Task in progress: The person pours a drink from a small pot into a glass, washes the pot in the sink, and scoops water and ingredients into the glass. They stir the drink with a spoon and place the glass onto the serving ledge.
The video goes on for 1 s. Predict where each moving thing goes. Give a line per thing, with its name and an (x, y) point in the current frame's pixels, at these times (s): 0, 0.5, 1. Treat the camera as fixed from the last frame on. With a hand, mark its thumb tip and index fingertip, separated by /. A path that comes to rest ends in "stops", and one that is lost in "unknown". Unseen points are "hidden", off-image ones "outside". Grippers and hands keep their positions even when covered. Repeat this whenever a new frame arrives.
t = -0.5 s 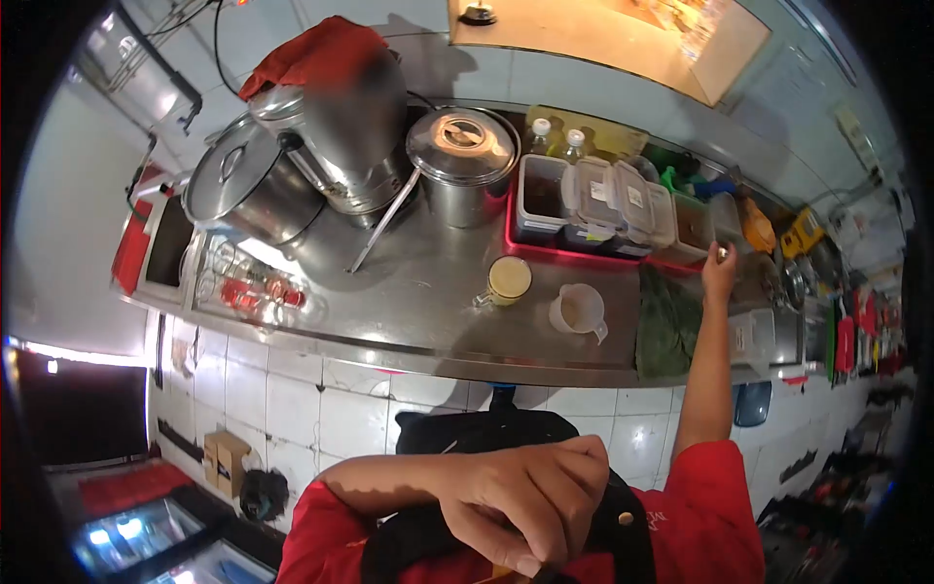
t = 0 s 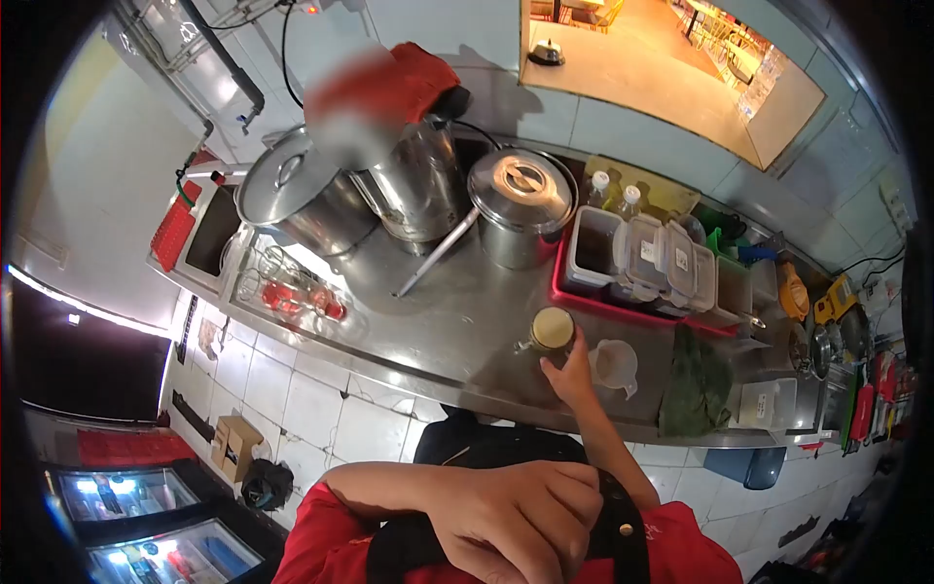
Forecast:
glass mug of milky brown drink: (550, 333) (510, 326) (351, 45)
left hand: outside (365, 412)/(389, 396) (391, 344)/(397, 333)
right hand: (545, 353)/(572, 325) (524, 349)/(551, 321) (563, 217)/(601, 172)

